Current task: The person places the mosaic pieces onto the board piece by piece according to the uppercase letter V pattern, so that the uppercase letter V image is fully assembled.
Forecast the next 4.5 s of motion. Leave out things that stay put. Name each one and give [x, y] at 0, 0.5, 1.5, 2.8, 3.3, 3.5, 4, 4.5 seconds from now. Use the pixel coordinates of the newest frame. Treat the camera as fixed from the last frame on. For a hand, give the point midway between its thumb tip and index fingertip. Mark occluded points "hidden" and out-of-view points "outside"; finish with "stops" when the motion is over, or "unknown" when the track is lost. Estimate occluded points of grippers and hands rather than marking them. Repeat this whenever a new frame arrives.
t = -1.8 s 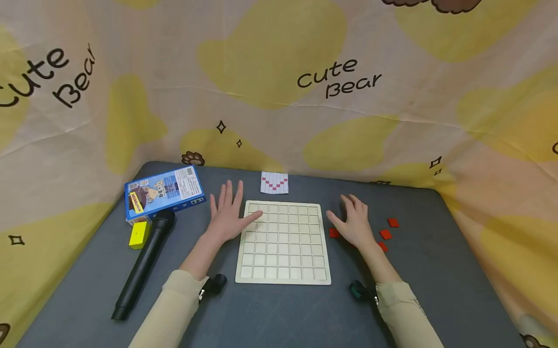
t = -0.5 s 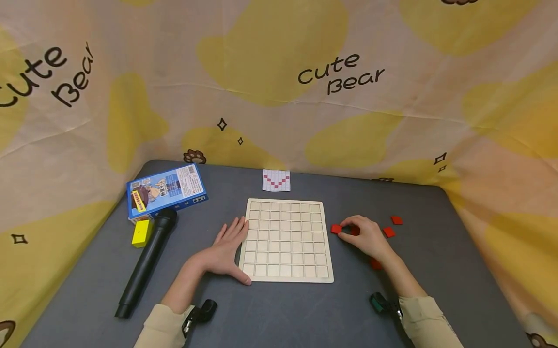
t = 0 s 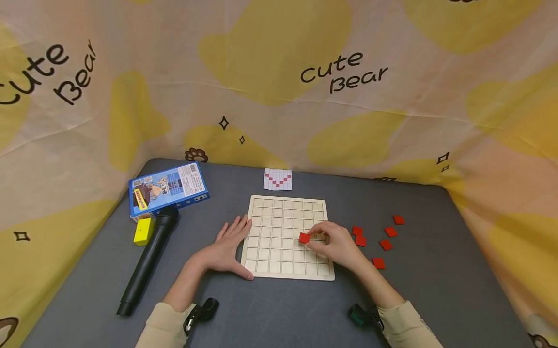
red square tile: [304, 238] [289, 254] stops
red square tile: [361, 242] [361, 242] [361, 242] [359, 243] [347, 241] [336, 239] [307, 240] [286, 243]
right hand: [305, 241] [290, 256] [311, 240] [357, 244] [345, 242] [334, 241] [305, 243] [284, 244]

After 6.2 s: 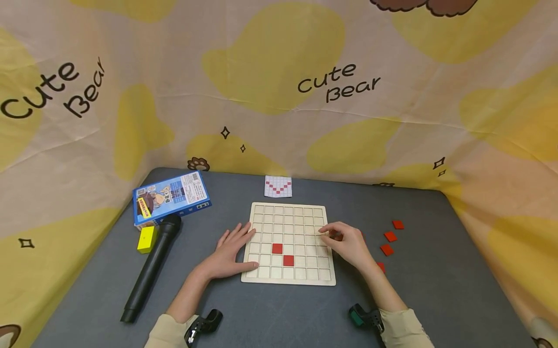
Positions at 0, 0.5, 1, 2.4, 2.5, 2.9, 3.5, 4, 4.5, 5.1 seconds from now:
red square tile: [355, 235] [355, 235] [356, 236] [309, 231] [304, 231] [282, 235] [267, 237] stops
right hand: [318, 236] [346, 236] [355, 239] [306, 234] [301, 235] [280, 237] [265, 239] [264, 239] [290, 232] [341, 234]

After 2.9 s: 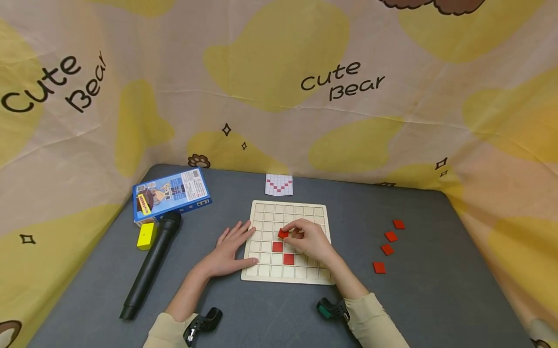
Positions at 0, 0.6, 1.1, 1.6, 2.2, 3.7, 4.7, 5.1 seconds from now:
red square tile: [283, 234] [267, 236] stops
red square tile: [391, 236] [391, 236] [391, 236] [391, 236] [391, 236] [379, 232] [317, 226] [299, 227]
right hand: [281, 236] [265, 238] [265, 237] [290, 231] [342, 234] [376, 233] [314, 227] [295, 229]

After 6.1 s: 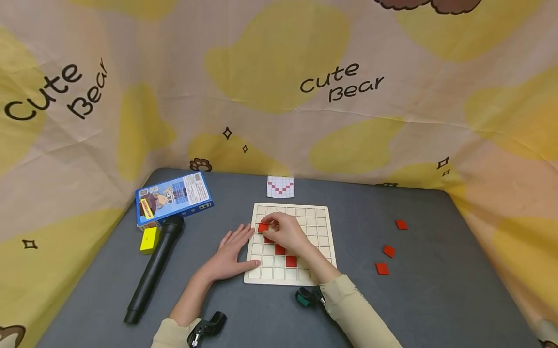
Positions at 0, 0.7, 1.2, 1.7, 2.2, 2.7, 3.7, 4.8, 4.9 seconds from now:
red square tile: [382, 269] [382, 269] [382, 269] [382, 269] [382, 269] [382, 269] [376, 262] [309, 250] [307, 249]
right hand: [259, 228] [257, 227] [262, 227] [285, 232] [326, 242] [371, 254] [372, 264] [306, 251] [305, 250]

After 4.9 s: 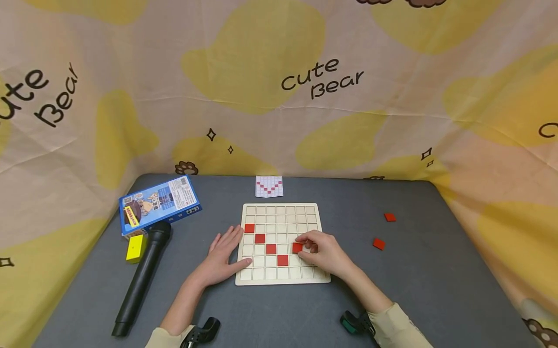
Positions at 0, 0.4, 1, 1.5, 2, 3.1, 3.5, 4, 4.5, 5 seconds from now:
red square tile: [379, 244] [379, 244] [379, 244] [379, 244] [379, 244] [378, 242] [360, 237] [330, 235] [309, 237] [304, 237]
right hand: [295, 249] [291, 249] [294, 249] [324, 238] [364, 238] [374, 243] [357, 239] [326, 237] [305, 239] [300, 238]

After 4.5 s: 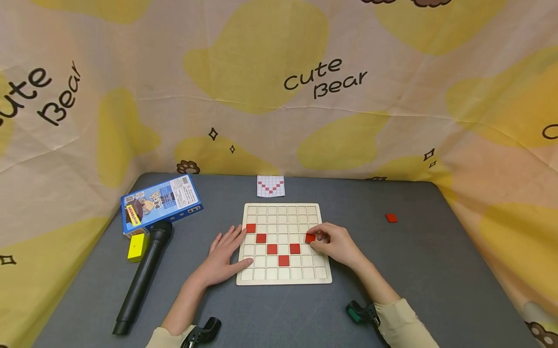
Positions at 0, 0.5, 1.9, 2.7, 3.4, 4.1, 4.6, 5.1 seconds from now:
red square tile: [391, 217] [391, 217] hidden [391, 218] [384, 218] [340, 221] [318, 228] [315, 228]
right hand: [306, 239] [302, 238] [369, 218] [390, 218] [384, 219] [338, 223] [316, 230] [313, 229]

